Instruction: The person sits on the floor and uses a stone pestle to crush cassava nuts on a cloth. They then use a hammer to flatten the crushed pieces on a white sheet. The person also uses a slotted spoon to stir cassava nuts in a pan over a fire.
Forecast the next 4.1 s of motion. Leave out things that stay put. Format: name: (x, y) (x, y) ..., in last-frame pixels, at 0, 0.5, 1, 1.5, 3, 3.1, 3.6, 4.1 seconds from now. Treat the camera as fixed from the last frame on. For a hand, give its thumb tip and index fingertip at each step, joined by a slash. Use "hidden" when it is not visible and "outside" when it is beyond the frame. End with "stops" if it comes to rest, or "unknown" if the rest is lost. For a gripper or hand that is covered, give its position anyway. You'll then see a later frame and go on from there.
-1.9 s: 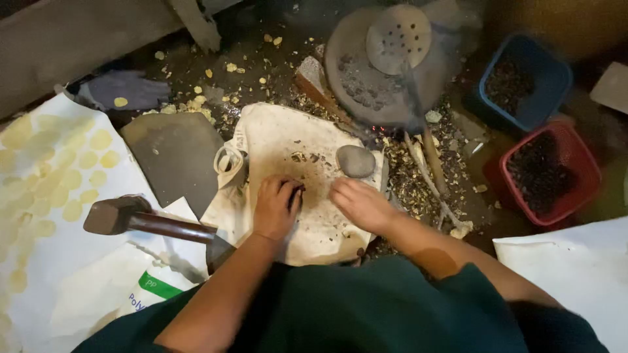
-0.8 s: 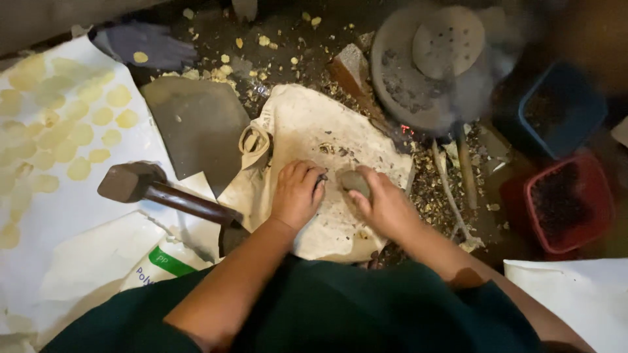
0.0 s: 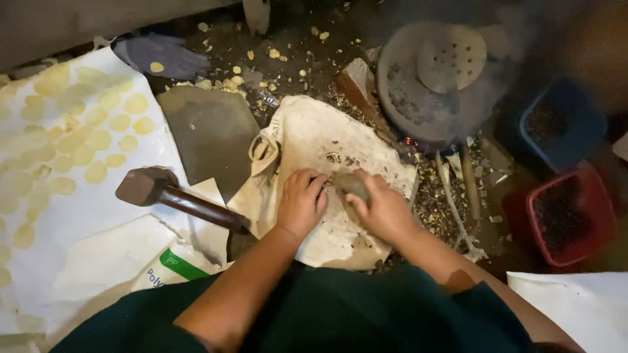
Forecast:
grey stone pestle: (350, 186) (356, 195) (352, 181) (344, 187) (342, 163) (339, 163) (365, 177) (354, 176)
left hand: (325, 192)/(327, 178) (335, 189)/(332, 182) (322, 191)/(325, 180) (320, 196)/(325, 184) (332, 193)/(324, 185) (327, 190)/(322, 183) (338, 190)/(335, 181) (318, 183)/(318, 177)
right hand: (346, 198)/(351, 173) (354, 209)/(357, 182) (347, 195)/(353, 174) (344, 204)/(349, 181) (340, 175)/(343, 155) (341, 178)/(341, 156) (363, 192)/(367, 169) (352, 187)/(356, 165)

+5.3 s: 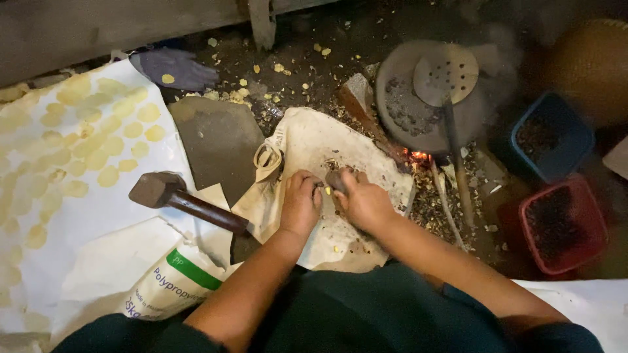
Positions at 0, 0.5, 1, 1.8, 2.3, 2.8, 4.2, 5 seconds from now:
grey stone pestle: (337, 180) (335, 180) (339, 180) (372, 177) stops
handful of yellow nut kernels: hidden hidden hidden hidden hidden hidden (315, 201) (291, 178)
left hand: (319, 191)/(319, 184) (322, 190)/(318, 176) (319, 190)/(320, 182) (343, 256)/(339, 251) (335, 194)/(333, 202) (334, 194)/(338, 188) (317, 173)/(326, 172) (286, 167)/(294, 166)
right hand: (336, 195)/(339, 175) (333, 194)/(336, 170) (335, 198)/(341, 176) (360, 226)/(358, 219) (360, 219)/(362, 212) (345, 224)/(345, 216) (403, 209)/(404, 207) (354, 211)/(368, 217)

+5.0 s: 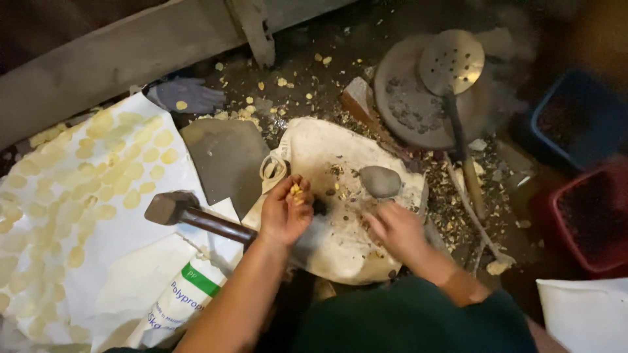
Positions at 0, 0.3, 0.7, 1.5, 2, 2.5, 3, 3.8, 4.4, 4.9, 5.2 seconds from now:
hammer with brown handle: (193, 216) (193, 216) (193, 216) (211, 214) (180, 179) (122, 164) (153, 193) (129, 203) (78, 205) (124, 224) (121, 228)
handful of yellow nut kernels: (295, 190) (295, 199) (287, 176) hidden hidden hidden hidden hidden hidden hidden hidden
white sheet with flattened chips: (116, 197) (116, 197) (116, 197) (116, 197) (116, 197) (116, 197) (116, 197) (107, 226) (91, 233) (77, 238) (65, 244)
left hand: (291, 180)/(297, 178) (294, 183)/(296, 184) (280, 158)/(294, 158) (162, 193)/(168, 182) (149, 201)/(146, 196) (153, 204)/(145, 199) (121, 234)/(117, 228) (130, 228)/(122, 221) (122, 235)/(93, 222) (102, 254)/(97, 247) (95, 257)/(94, 254)
right hand: (363, 218)/(379, 223) (336, 192)/(337, 184) (315, 198)/(308, 168) (208, 224)/(224, 208) (177, 197)/(196, 189) (123, 175)/(139, 169) (155, 207)/(175, 194) (130, 224)/(151, 219) (80, 220)/(103, 242) (125, 241)/(139, 211) (123, 244)/(139, 222)

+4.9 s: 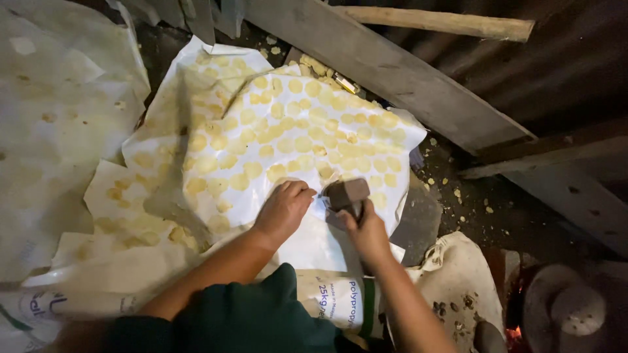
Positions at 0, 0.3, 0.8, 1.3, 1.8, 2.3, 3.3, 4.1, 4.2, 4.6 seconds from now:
hammer with brown handle: (351, 203) (348, 204) (386, 192) (352, 180) (322, 186) (318, 185) (314, 173) (335, 191) (357, 193) (390, 213)
left hand: (310, 200)/(314, 194) (306, 198)/(307, 195) (319, 191)/(312, 185) (300, 184)/(304, 165) (285, 201)/(281, 185) (280, 194)/(282, 188) (261, 185)/(266, 180) (276, 184)/(262, 155) (276, 182)/(264, 152) (326, 277)/(331, 254)
right hand: (341, 214)/(360, 201) (337, 214)/(355, 209) (370, 199)/(361, 209) (344, 193)/(351, 195) (318, 199)/(335, 192) (312, 198)/(329, 191) (305, 187)/(325, 185) (325, 201)/(341, 202) (349, 204)/(365, 206) (377, 224)/(396, 227)

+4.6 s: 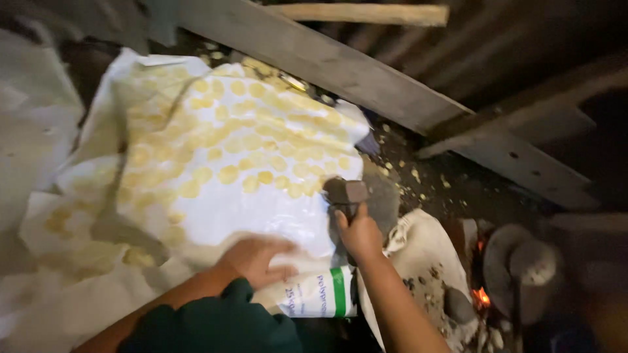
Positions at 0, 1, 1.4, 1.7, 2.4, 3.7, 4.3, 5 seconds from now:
grey stone pestle: (457, 305) (457, 305) (457, 305) (454, 304) (442, 313) (435, 306) (434, 302) (433, 311)
hammer with brown handle: (347, 201) (354, 214) stops
left hand: (291, 272)/(294, 249) (174, 214)/(195, 196) (425, 306)/(428, 300) (424, 309)/(432, 305) (421, 306)/(427, 294) (418, 305)/(421, 301) (414, 300)/(422, 291) (419, 293)/(422, 288)
right hand: (337, 213)/(356, 213) (430, 320)/(434, 303) outside (460, 332)/(473, 314) (458, 331)/(465, 308) (451, 325)/(456, 306) (453, 325)/(458, 301) (446, 335)/(453, 310)

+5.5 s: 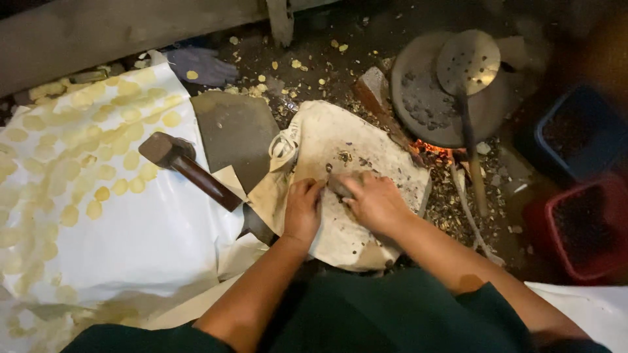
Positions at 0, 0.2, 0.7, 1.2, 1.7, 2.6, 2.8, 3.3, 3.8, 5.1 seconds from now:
grey stone pestle: (341, 186) (354, 178) (353, 190) (346, 176) (348, 180) (339, 176) (340, 173) (368, 169) (373, 171) (373, 171)
left hand: (320, 195)/(324, 184) (319, 195)/(322, 185) (337, 191)/(334, 186) (315, 194)/(316, 185) (330, 191)/(326, 180) (323, 200)/(317, 177) (323, 200)/(314, 176) (322, 201)/(317, 175) (325, 201)/(322, 178) (334, 195)/(334, 182)
right hand: (345, 200)/(337, 180) (354, 197)/(356, 174) (354, 207)/(347, 186) (347, 193)/(348, 168) (350, 195)/(348, 171) (337, 192)/(346, 177) (339, 190)/(348, 176) (362, 190)/(359, 164) (431, 181)/(430, 175) (362, 206)/(367, 200)

